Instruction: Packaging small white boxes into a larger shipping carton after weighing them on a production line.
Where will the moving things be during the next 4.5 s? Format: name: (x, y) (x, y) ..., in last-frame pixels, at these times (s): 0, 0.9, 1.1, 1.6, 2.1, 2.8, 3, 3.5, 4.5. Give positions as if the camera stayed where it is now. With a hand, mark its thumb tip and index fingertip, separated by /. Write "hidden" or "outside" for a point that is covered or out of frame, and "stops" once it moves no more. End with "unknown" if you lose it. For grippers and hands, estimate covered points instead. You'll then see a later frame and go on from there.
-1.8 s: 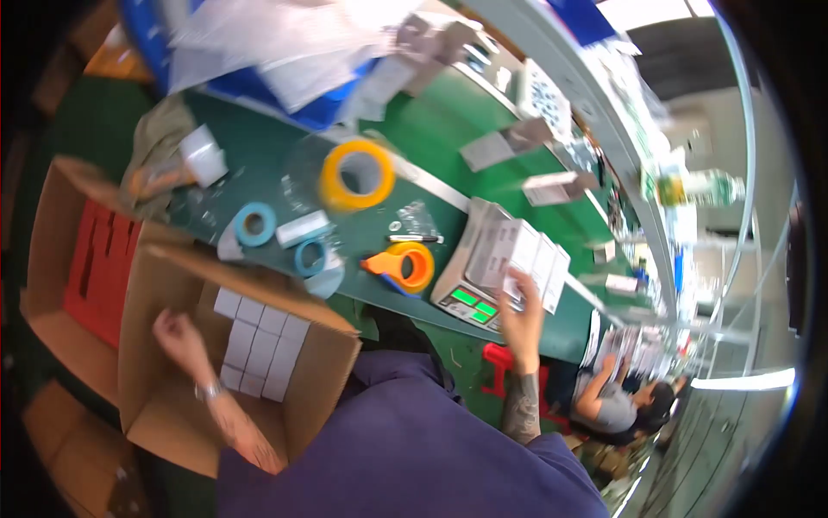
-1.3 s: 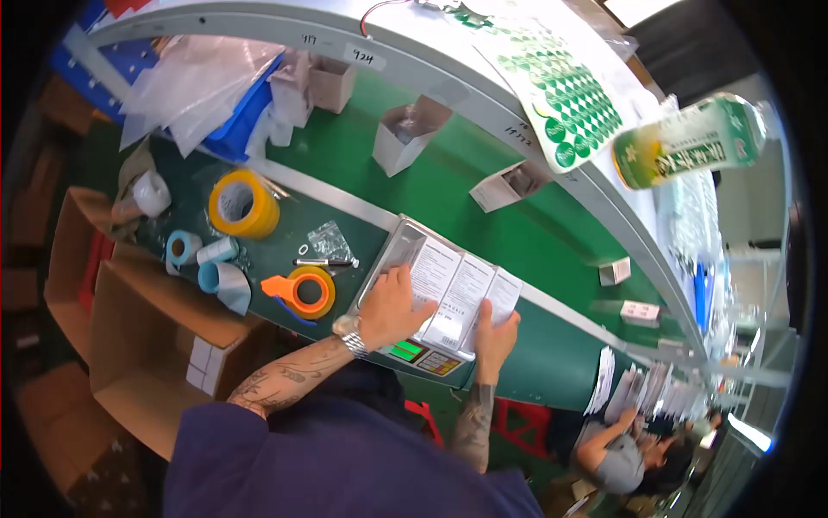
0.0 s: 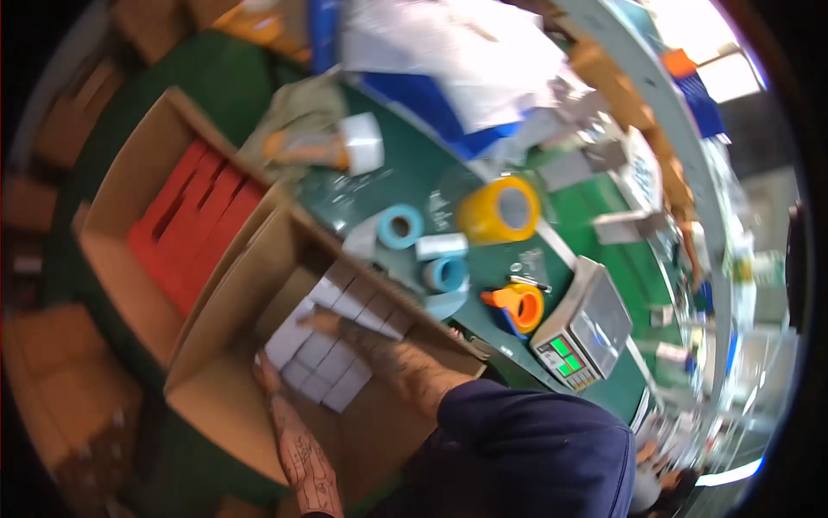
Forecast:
small white printed box: (627, 227) (603, 193) (666, 331) (639, 401) (637, 375) (629, 355) (618, 348) (650, 321) (650, 321)
small white printed box: (578, 166) (578, 166) (578, 166) (578, 166) (578, 166) (578, 166) (578, 166) (558, 140) (626, 393)
left hand: (268, 383)/(261, 377) (459, 390)/(443, 361) (636, 375)/(635, 330) (629, 371)/(633, 357) (620, 345)/(626, 334) (617, 342)/(620, 325) (612, 300)/(613, 286) (558, 161)/(560, 151) (629, 367)/(635, 355)
right hand: (312, 312)/(308, 314) (590, 211)/(613, 196) (637, 354)/(664, 302) (628, 373)/(636, 360) (624, 354)/(630, 344) (616, 347)/(627, 331) (614, 333)/(620, 317) (634, 341)/(650, 316) (636, 368)/(642, 357)

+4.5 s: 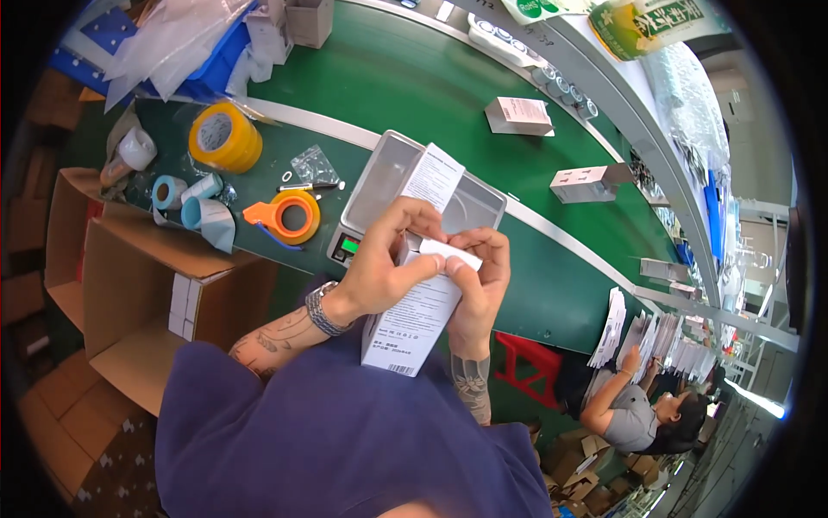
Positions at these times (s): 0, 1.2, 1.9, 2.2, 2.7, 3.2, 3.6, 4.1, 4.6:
small white printed box: (414, 311) (466, 190) stops
small white printed box: (308, 22) (319, 95) (440, 304) (449, 325) (455, 321) (480, 229) (515, 216) stops
small white printed box: (586, 183) (586, 183) (586, 183) (586, 183) (586, 183) (586, 183) (492, 137) (432, 293) (423, 308)
left hand: (433, 266)/(436, 244) (269, 84)/(278, 76) (429, 287)/(435, 236) (463, 276)/(457, 252) (466, 272)/(475, 261) (403, 221)/(392, 185) (420, 200)/(399, 141) (433, 277)/(437, 236) (442, 270)/(445, 251)
right hand: (452, 267)/(461, 245) (503, 228)/(524, 157) (451, 287)/(474, 245) (479, 280)/(488, 260) (485, 291)/(491, 279) (508, 193)/(519, 183) (492, 169)/(522, 114) (488, 264)/(477, 242) (463, 283)/(472, 253)

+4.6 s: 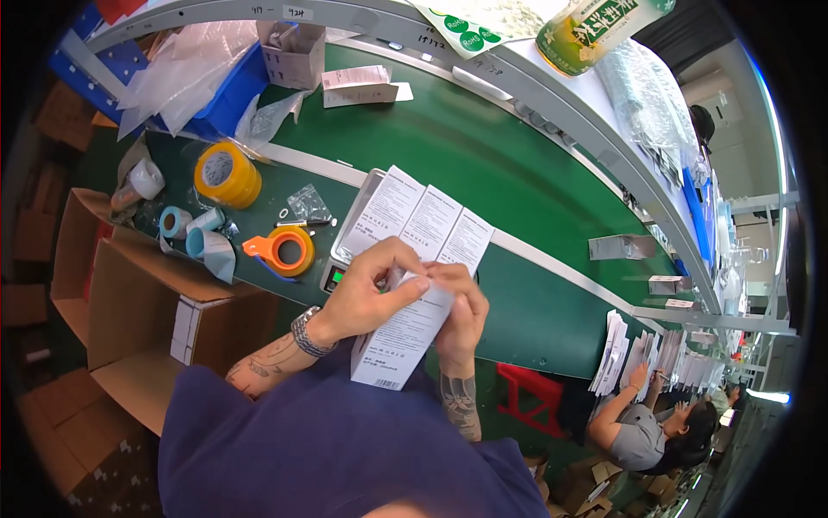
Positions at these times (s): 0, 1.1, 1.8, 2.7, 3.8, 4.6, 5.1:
small white printed box: (401, 332) (460, 242) (468, 253) (468, 253) (468, 253) (145, 258) (145, 272)
small white printed box: (362, 87) (335, 112) (372, 321) (381, 289) (407, 238) (123, 286) (165, 296)
left hand: (415, 293)/(417, 276) (326, 148)/(304, 115) (377, 312)/(373, 256) (385, 252)/(387, 221) (321, 288)/(320, 269) (113, 345)/(114, 293) (155, 295)/(167, 291)
right hand: (436, 305)/(442, 277) (447, 258)/(433, 227) (387, 299)/(407, 255) (449, 343)/(468, 283) (513, 297)/(523, 257) (175, 327)/(207, 244) (152, 279)/(159, 263)

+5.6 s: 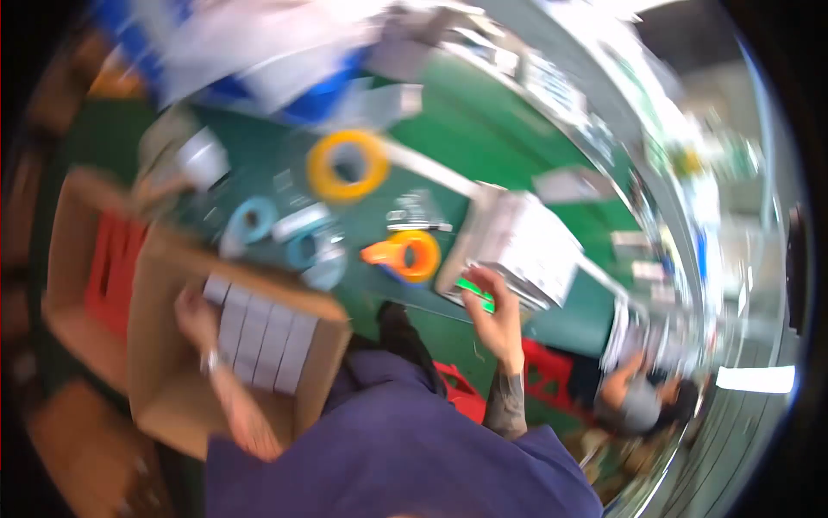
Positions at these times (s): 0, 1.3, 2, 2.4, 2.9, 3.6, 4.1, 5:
small white printed box: hidden (175, 378) (197, 334) hidden hidden hidden hidden hidden
small white printed box: hidden (184, 359) (203, 307) hidden hidden hidden hidden hidden
small white printed box: hidden (206, 314) (219, 278) hidden hidden hidden hidden hidden
small white printed box: (573, 185) (573, 185) (573, 185) (573, 185) (600, 243) (585, 313) (560, 306) (539, 263)
small white printed box: (419, 59) (419, 59) (419, 59) (419, 59) (419, 59) (419, 59) (419, 59) (399, 46)
left hand: (193, 316)/(184, 306) (172, 427)/(158, 391) (209, 351)/(203, 350) (169, 338)/(166, 327) (532, 309)/(500, 252) (566, 288)/(572, 270) (552, 282)/(562, 267) (435, 65)/(430, 49)
right hand: (471, 303)/(474, 276) (198, 273)/(206, 284) (206, 311)/(209, 302) (497, 163)/(518, 171) (561, 276)/(569, 212) (569, 293)/(576, 281) (581, 276)/(574, 267) (549, 240)/(553, 222)

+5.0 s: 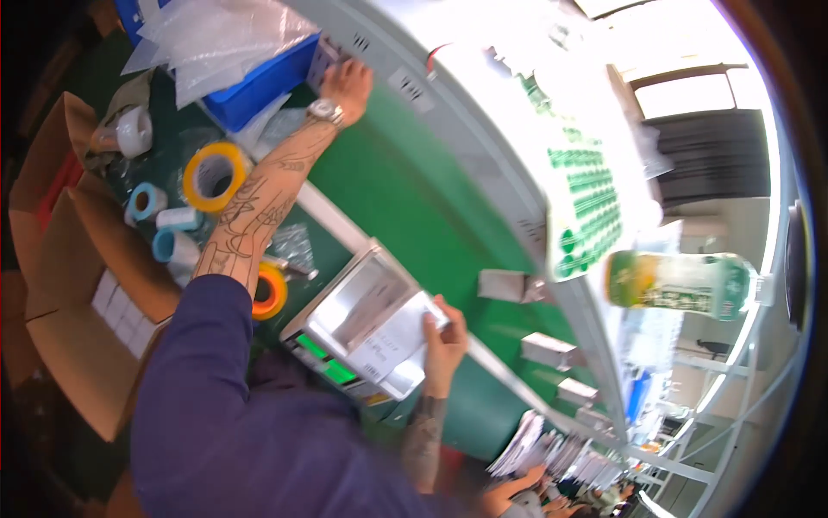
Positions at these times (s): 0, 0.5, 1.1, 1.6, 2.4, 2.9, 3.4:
small white printed box: (399, 344) (409, 327) stops
small white printed box: (331, 65) (367, 249) (352, 417) (345, 407) (351, 377) (454, 385) (424, 359)
small white printed box: hidden (336, 67) (336, 67) (336, 67) (336, 67) (336, 67) (338, 132)
left hand: (369, 93)/(370, 75) (350, 256)/(368, 247) (371, 387)/(379, 368) (378, 359)/(382, 354) (367, 326)/(369, 322) (370, 116)/(382, 102) (328, 99)/(328, 97)
right hand: (422, 323)/(436, 304) (371, 334)/(442, 295) (388, 393)/(394, 377) (392, 363)/(392, 355) (384, 346)/(380, 334) (494, 380)/(499, 371) (448, 359)/(470, 346)

